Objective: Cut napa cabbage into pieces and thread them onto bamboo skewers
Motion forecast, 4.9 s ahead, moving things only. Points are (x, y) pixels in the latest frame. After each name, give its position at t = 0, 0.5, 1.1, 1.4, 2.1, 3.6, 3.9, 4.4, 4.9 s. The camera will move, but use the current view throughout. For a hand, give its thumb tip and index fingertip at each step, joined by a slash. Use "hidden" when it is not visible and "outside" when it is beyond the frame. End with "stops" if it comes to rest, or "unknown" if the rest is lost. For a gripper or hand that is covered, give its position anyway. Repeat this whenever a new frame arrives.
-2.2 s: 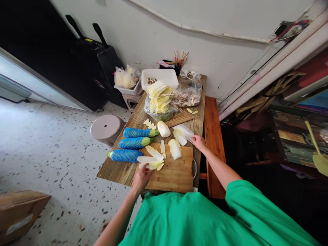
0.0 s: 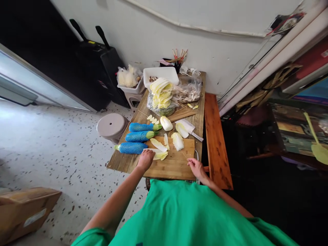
bamboo skewer: (187, 158) (182, 162) (176, 170) (171, 175) (172, 185) (194, 196) stops
small napa cabbage leaf piece: (159, 156) (156, 154) (159, 173) (154, 168) (153, 169) (155, 172) (155, 174) (157, 175) (158, 176)
left hand: (155, 155)/(157, 157) (159, 167)/(161, 165) (155, 182)/(158, 179) (154, 181)/(155, 180) (151, 184)/(152, 183) (150, 187)/(152, 187) (152, 189)/(154, 189) (155, 192)/(157, 192) (156, 193)/(156, 190)
right hand: (190, 161)/(186, 159) (165, 167)/(165, 161) (160, 173)/(156, 171) (173, 183)/(166, 173) (178, 190)/(166, 183) (180, 193)/(169, 186) (180, 195)/(170, 188) (180, 197)/(170, 189) (178, 198)/(170, 188)

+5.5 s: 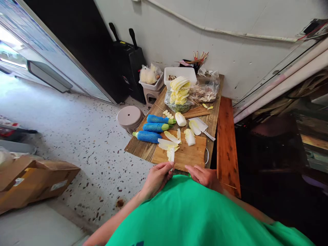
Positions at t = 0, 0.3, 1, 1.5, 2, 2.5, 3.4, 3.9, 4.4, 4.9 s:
bamboo skewer: (204, 177) (202, 175) (212, 162) (213, 163) (213, 166) (212, 167) (210, 171) (213, 173) (214, 175) (219, 176)
small napa cabbage leaf piece: (171, 156) (179, 157) (195, 151) (197, 153) (197, 154) (196, 157) (196, 163) (198, 165) (199, 166) (203, 166)
broad napa cabbage leaf piece: (167, 143) (167, 143) (167, 143) (167, 143) (169, 144) (169, 142) (175, 152) (176, 153) stops
left hand: (175, 163)/(175, 167) (183, 166)/(181, 170) (172, 145)/(173, 145) (162, 133)/(164, 135) (159, 135)/(161, 136) (165, 144)/(166, 143) (172, 155)/(175, 155) (173, 157)/(176, 157) (174, 158)/(177, 159) (177, 159)/(179, 160)
right hand: (191, 172)/(185, 167) (185, 168)/(181, 167) (201, 157)/(196, 157) (203, 158)/(198, 160) (202, 159)/(198, 161) unknown

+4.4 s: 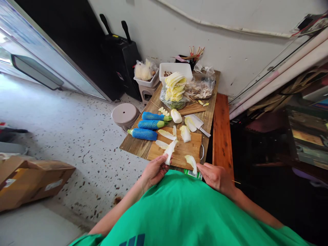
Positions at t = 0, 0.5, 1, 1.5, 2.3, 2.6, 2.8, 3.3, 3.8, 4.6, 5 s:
bamboo skewer: (206, 170) (211, 171) (212, 172) (214, 174) (214, 178) (210, 176) (209, 176) (206, 176) (206, 176) (199, 171) (207, 190)
small napa cabbage leaf piece: (192, 162) (196, 162) (196, 164) (198, 166) (196, 169) (193, 166) (192, 166) (189, 165) (187, 164) (175, 169) (185, 184)
left hand: (167, 155)/(170, 155) (170, 156)/(172, 157) (169, 156)/(172, 157) (172, 158)/(174, 159) (173, 159)/(173, 161) (171, 159)/(171, 156) (168, 159)/(169, 159) (169, 160)/(168, 163) (172, 163)/(173, 166) (167, 162)/(170, 165) (164, 166)/(167, 171)
right hand: (200, 170)/(195, 168) (206, 171)/(200, 168) (206, 172)/(200, 168) (208, 174)/(202, 171) (206, 175)/(203, 178) (202, 174)/(199, 176) (200, 175)/(196, 175) (197, 177)/(192, 170) (193, 176)/(188, 169) (172, 164)/(170, 171) (173, 172)/(172, 181)

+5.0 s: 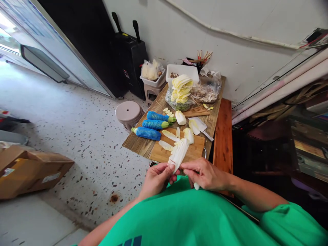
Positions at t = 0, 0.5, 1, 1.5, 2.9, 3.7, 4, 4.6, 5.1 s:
bamboo skewer: (220, 193) (230, 204) (237, 208) (233, 203) (218, 181) (220, 164) (220, 163) (210, 180) (217, 183)
small napa cabbage leaf piece: (196, 185) (206, 192) (206, 192) (202, 188) hidden (198, 149) (197, 153) (188, 163) (203, 180)
broad napa cabbage leaf piece: (178, 154) (180, 154) (181, 156) (183, 158) (180, 156) (203, 147) (198, 146) (184, 159) (198, 178)
napa cabbage leaf strip: (166, 145) (166, 145) (166, 145) (166, 145) (166, 145) (173, 140) (173, 140) (172, 151) (184, 149)
left hand: (176, 166)/(178, 171) (177, 167)/(178, 170) (180, 169)/(182, 174) (182, 171)/(184, 178) (183, 164)/(183, 176) (167, 144)/(169, 142) (171, 146)/(173, 147) (175, 158)/(174, 158) (186, 162)/(185, 160)
right hand: (185, 173)/(182, 181) (193, 181)/(178, 172) (194, 180)/(182, 181) (189, 175)/(186, 188) (188, 170)/(188, 180) (210, 156)/(205, 159) (209, 153)/(204, 163) (192, 168)/(192, 172) (190, 170)/(184, 175)

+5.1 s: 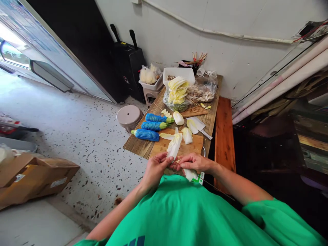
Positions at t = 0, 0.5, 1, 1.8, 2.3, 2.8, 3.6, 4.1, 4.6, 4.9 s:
bamboo skewer: (206, 178) (215, 188) (216, 187) (218, 190) (217, 192) (212, 188) (208, 185) (208, 178) stops
small napa cabbage leaf piece: (193, 175) (197, 181) (198, 180) (196, 180) (191, 180) (188, 176) stops
broad napa cabbage leaf piece: (189, 174) (193, 178) (195, 177) (193, 177) (189, 177) (185, 174) (183, 171) stops
napa cabbage leaf strip: (174, 146) (176, 152) (179, 151) (175, 153) (175, 156) (171, 152) (170, 149) (168, 145) (163, 145) (163, 144)
left hand: (176, 158)/(176, 156) (169, 155)/(171, 157) (172, 156)/(173, 158) (174, 159)/(176, 163) (176, 163)/(177, 168) (170, 159)/(173, 162) (168, 158)/(171, 161) unknown
right hand: (180, 165)/(176, 171) (185, 169)/(179, 168) (187, 168)/(182, 169) (185, 166)/(183, 171) (181, 166)/(180, 172) (177, 165)/(175, 167) (175, 163)/(173, 167) stops

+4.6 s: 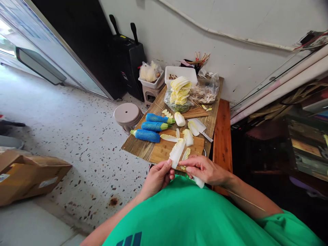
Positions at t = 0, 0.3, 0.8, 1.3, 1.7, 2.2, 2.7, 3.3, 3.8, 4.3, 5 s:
bamboo skewer: (221, 187) (223, 188) (231, 190) (230, 191) (219, 187) (203, 175) (208, 175) (222, 169) (225, 167) (219, 171) (212, 177)
small napa cabbage leaf piece: (201, 182) (201, 184) (205, 184) (203, 184) (196, 181) (186, 159) (192, 146) (205, 152) (208, 153) (206, 151) (197, 157)
broad napa cabbage leaf piece: (196, 179) (197, 180) (201, 181) (199, 181) (192, 178) (182, 158) (188, 148) (200, 149) (203, 149) (201, 150) (189, 157)
napa cabbage leaf strip: (177, 153) (177, 153) (177, 153) (177, 155) (177, 154) (171, 141) (182, 148) (194, 150) (196, 148) (196, 151) (185, 156)
long napa cabbage leaf piece: (170, 138) (170, 138) (170, 138) (170, 138) (170, 138) (170, 138) (170, 138) (171, 135) hidden hidden (170, 151)
left hand: (174, 161)/(175, 167) (173, 161)/(175, 167) (176, 166)/(176, 171) (178, 169)/(178, 174) (177, 167)/(177, 172) (170, 156)/(171, 157) (178, 159)/(180, 159) (178, 135)/(178, 137) unknown
right hand: (186, 170)/(180, 174) (186, 170)/(181, 176) (190, 172)/(182, 177) (187, 172)/(183, 176) (181, 167)/(183, 172) (190, 165)/(189, 177) (192, 161)/(190, 169) (212, 159)/(205, 165) (215, 156)/(208, 165) (204, 159)/(209, 171) (196, 172)/(209, 181)

